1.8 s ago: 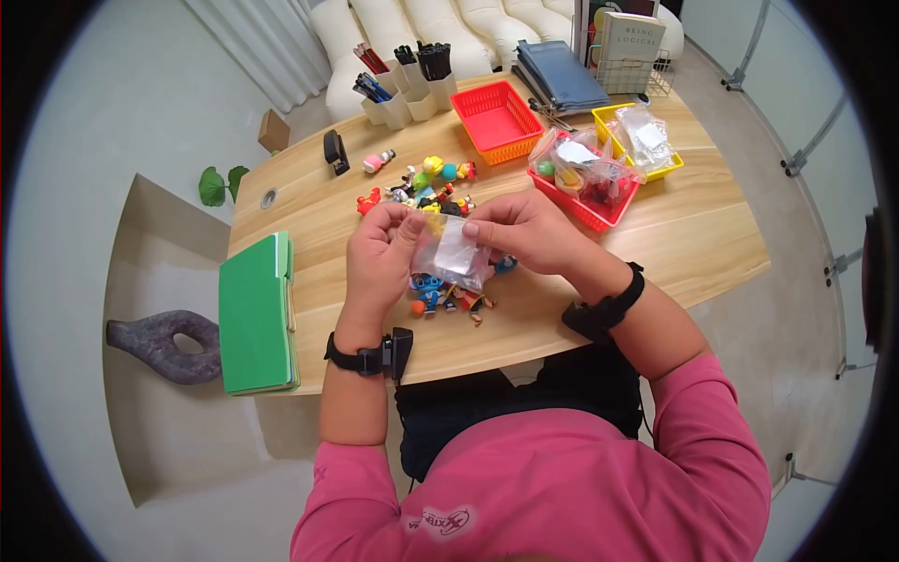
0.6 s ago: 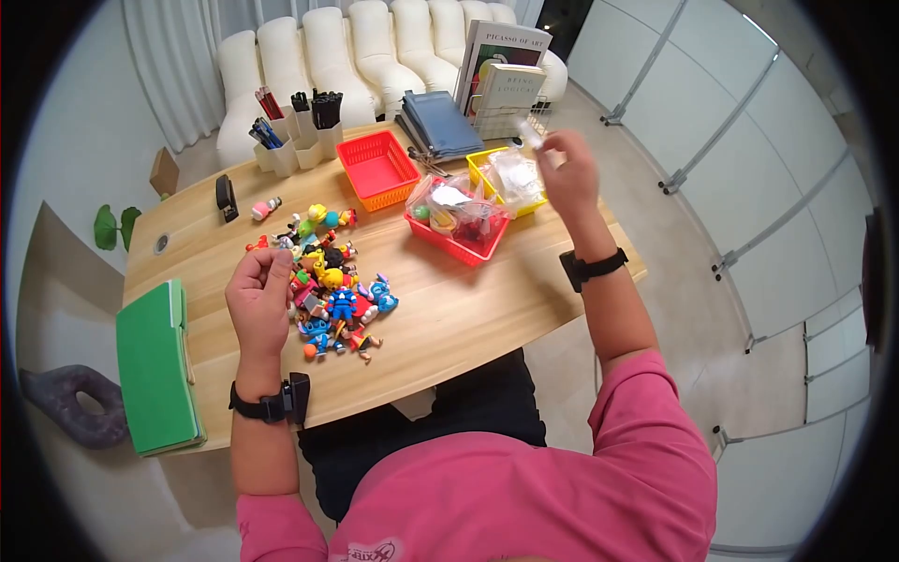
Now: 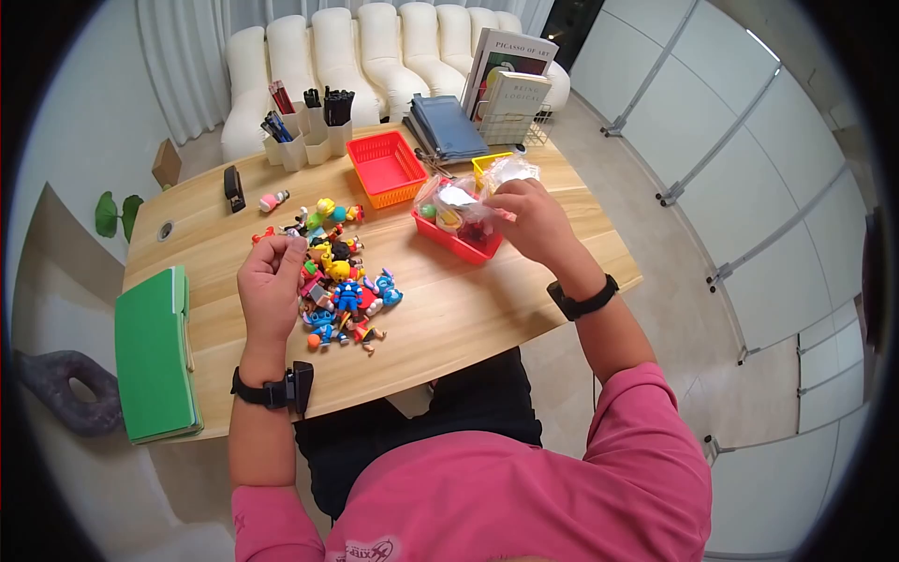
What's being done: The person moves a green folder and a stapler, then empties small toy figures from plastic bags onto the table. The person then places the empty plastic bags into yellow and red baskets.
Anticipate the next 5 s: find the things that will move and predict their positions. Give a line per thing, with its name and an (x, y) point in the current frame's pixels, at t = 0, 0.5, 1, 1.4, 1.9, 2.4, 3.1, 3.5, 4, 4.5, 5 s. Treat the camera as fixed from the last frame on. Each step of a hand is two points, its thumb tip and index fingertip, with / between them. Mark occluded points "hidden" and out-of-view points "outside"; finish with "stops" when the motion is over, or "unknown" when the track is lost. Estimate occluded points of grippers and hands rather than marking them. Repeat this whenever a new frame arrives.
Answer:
clear plastic bag with white label: (462, 200) (383, 272) (359, 238) (355, 253) (358, 261) (345, 255) (346, 260) (345, 258) (362, 217) (337, 250) (340, 276)
green-haired toy figure: hidden (401, 281) (385, 251) (379, 257) (374, 259) (358, 246) (353, 251) (354, 252) (308, 235) (325, 235) (340, 235)
left hand: (299, 241)/(301, 247) (331, 271)/(327, 240) (325, 263)/(315, 247) (314, 257)/(308, 245) (331, 272)/(334, 258) (337, 279)/(342, 262) (347, 280)/(349, 263) (340, 270)/(343, 262) (294, 255)/(295, 254) (298, 241)/(302, 243) (311, 245)/(316, 257)
right hand: (491, 219)/(496, 206) (369, 249)/(374, 253) (374, 266)/(362, 247) (368, 271)/(355, 243) (365, 279)/(351, 246) (368, 245)/(357, 226) (364, 252)/(356, 229) (365, 256)/(355, 228) (390, 222)/(386, 193) (366, 259)/(356, 227) (362, 271)/(350, 254)

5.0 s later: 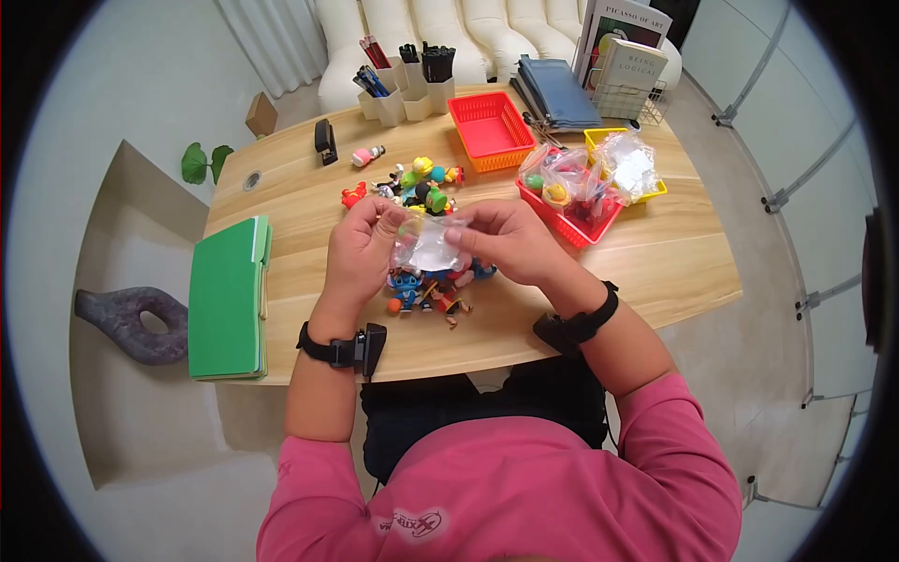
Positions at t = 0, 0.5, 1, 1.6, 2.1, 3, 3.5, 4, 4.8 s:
clear plastic bag with white label: (428, 243) (429, 234) (502, 152) (625, 160) hidden hidden hidden hidden hidden
clear plastic bag with white label: hidden hidden hidden hidden (588, 222) (422, 210) (429, 210) (431, 210) (435, 221)
red, yellow and blue toy figure: hidden hidden hidden hidden (594, 234) (439, 214) (447, 199) (447, 202) (449, 216)
left hand: (398, 208)/(404, 221) (390, 204)/(395, 213) (370, 197)/(383, 205) (371, 199)/(387, 211) (391, 212)/(399, 220) (380, 201)/(375, 191) (388, 210)/(394, 200) (386, 206)/(404, 201) (396, 215)/(400, 215)
right hand: (452, 243)/(442, 221) (455, 237)/(444, 218) (549, 152)/(531, 143) (652, 165)/(651, 152) (590, 181)/(587, 178) (436, 230)/(431, 217) (452, 206)/(440, 203) (457, 207)/(446, 204) (468, 204)/(446, 207)

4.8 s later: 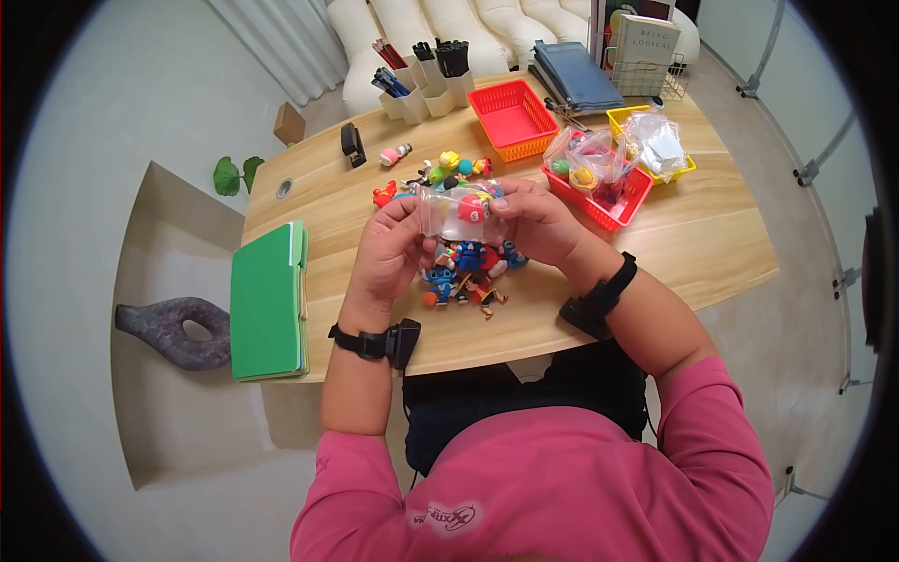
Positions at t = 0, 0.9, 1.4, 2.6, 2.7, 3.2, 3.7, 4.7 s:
clear plastic bag with white label: (461, 214) (450, 206) (470, 168) (440, 199) (484, 158) (647, 142) hidden hidden
clear plastic zip bag: hidden hidden hidden hidden hidden hidden (609, 163) (470, 207)
red, yellow and blue toy figure: (476, 208) (451, 202) (406, 189) stops
left hand: (423, 211)/(427, 210) (424, 207)/(430, 197) (395, 200)/(391, 199) (384, 194)/(398, 203) (375, 191)/(391, 198) (387, 193)/(401, 201) (391, 194)/(406, 206) (440, 215)/(433, 205)
right hand: (491, 194)/(470, 199) (470, 205)/(460, 192) (496, 172)/(487, 166) (483, 202)/(471, 193) (528, 161)/(515, 150) (671, 166)/(661, 162) (638, 178)/(628, 160) (483, 220)/(474, 208)

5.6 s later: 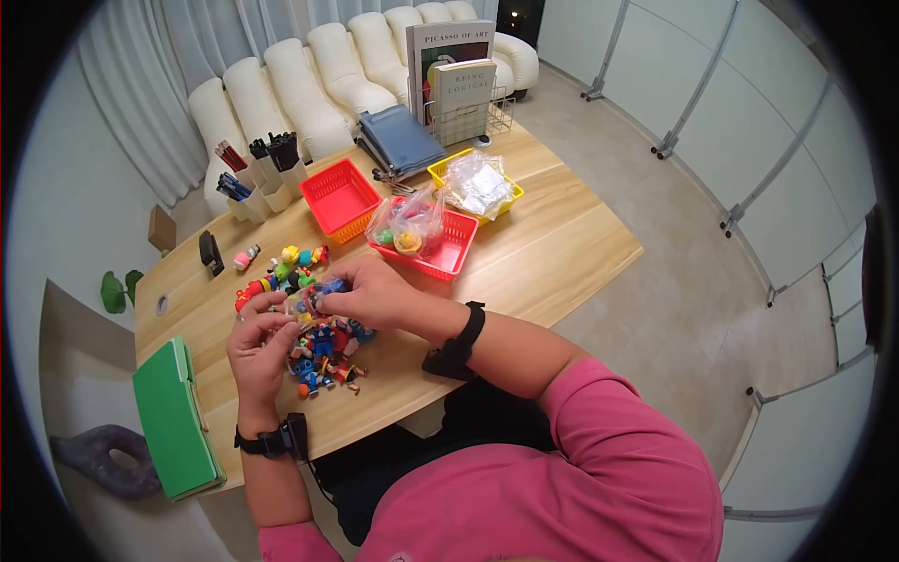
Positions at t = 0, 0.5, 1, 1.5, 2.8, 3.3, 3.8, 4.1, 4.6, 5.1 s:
clear plastic zip bag: (315, 302) (307, 310) (301, 301) (299, 309) (308, 252) (280, 307) (295, 320) (292, 309) (286, 293) (471, 164)
blue toy figure: (329, 291) (318, 301) (317, 289) (313, 301) (270, 279) stops
left hand: (285, 316)/(286, 312) (297, 324)/(295, 307) (291, 322)/(275, 308) (292, 323)/(277, 315) (241, 301)/(237, 300) (250, 305)/(257, 307) (264, 308)/(271, 314) (271, 308)/(276, 316) (253, 310)/(258, 311) (247, 305)/(261, 309)
right hand: (322, 307)/(320, 300) (316, 322)/(309, 311) (311, 304)/(303, 296) (311, 317)/(303, 311) (342, 239)/(341, 240) (320, 314)/(315, 298) (313, 334)/(301, 308) (313, 285)/(311, 287) (322, 285)/(316, 282) (501, 161)/(491, 154)

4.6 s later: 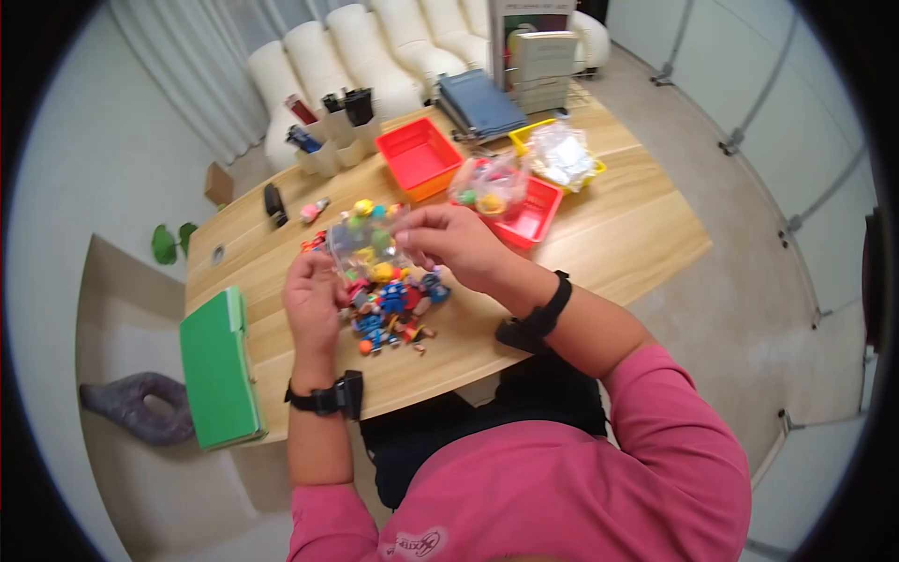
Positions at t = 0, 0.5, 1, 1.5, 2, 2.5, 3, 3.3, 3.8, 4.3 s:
clear plastic zip bag: (364, 244) (559, 133) hidden hidden hidden hidden hidden hidden hidden hidden
clear plastic zip bag: hidden hidden (509, 176) (435, 263) (361, 254) (381, 248) (365, 242) (366, 255) (391, 195) (361, 267)
white and pink toy figure: hidden hidden hidden (430, 282) (377, 248) (382, 235) (376, 239) (374, 251) (319, 243) (337, 253)
left hand: (324, 260)/(329, 262) (319, 255)/(332, 260) (319, 256)/(333, 265) (368, 292)/(369, 269) (364, 280)/(361, 269) (337, 267)/(338, 265) (343, 268)/(339, 255) (352, 271)/(354, 257) (297, 255)/(301, 249) (322, 260)/(331, 256)
right hand: (403, 239)/(396, 236) (589, 134)/(579, 126) (530, 192)/(517, 180) (392, 264)/(412, 247) (372, 270)/(369, 266) (390, 224)/(381, 235) (387, 230)/(379, 236) (379, 253)/(374, 245) (410, 204)/(407, 200) (381, 295)/(373, 265)

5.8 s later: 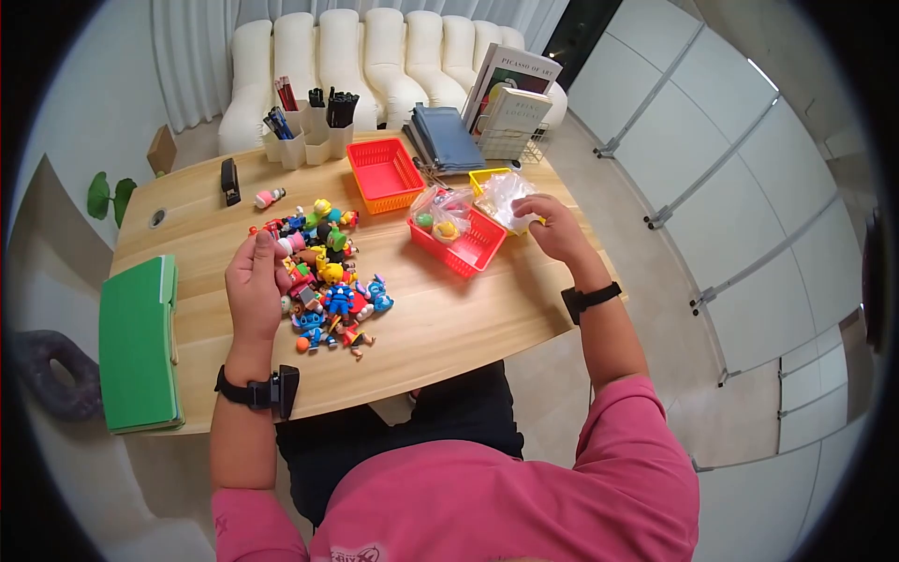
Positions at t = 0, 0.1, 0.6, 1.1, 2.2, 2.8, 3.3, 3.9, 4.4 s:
clear plastic bag with white label: hidden hidden (461, 213) (346, 302) (337, 270) (333, 274) (337, 266) (336, 252) (332, 269)
small orange toy figure: hidden hidden hidden (354, 322) (363, 270) (346, 271) (318, 260) (294, 259) hidden
left hand: (262, 232)/(283, 255) (263, 231)/(284, 255) (260, 230)/(280, 252) (337, 287)/(342, 271) (312, 272)/(320, 265) (330, 282)/(338, 255) (325, 279)/(328, 252) (309, 259)/(311, 254) (299, 245)/(305, 252)
right hand: (530, 224)/(520, 215) (535, 212)/(524, 203) (473, 221)/(473, 216) (342, 270)/(341, 268) (358, 282)/(338, 259) (357, 272)/(337, 261) (367, 253)/(362, 254) (368, 248)/(358, 235) (350, 283)/(333, 246)

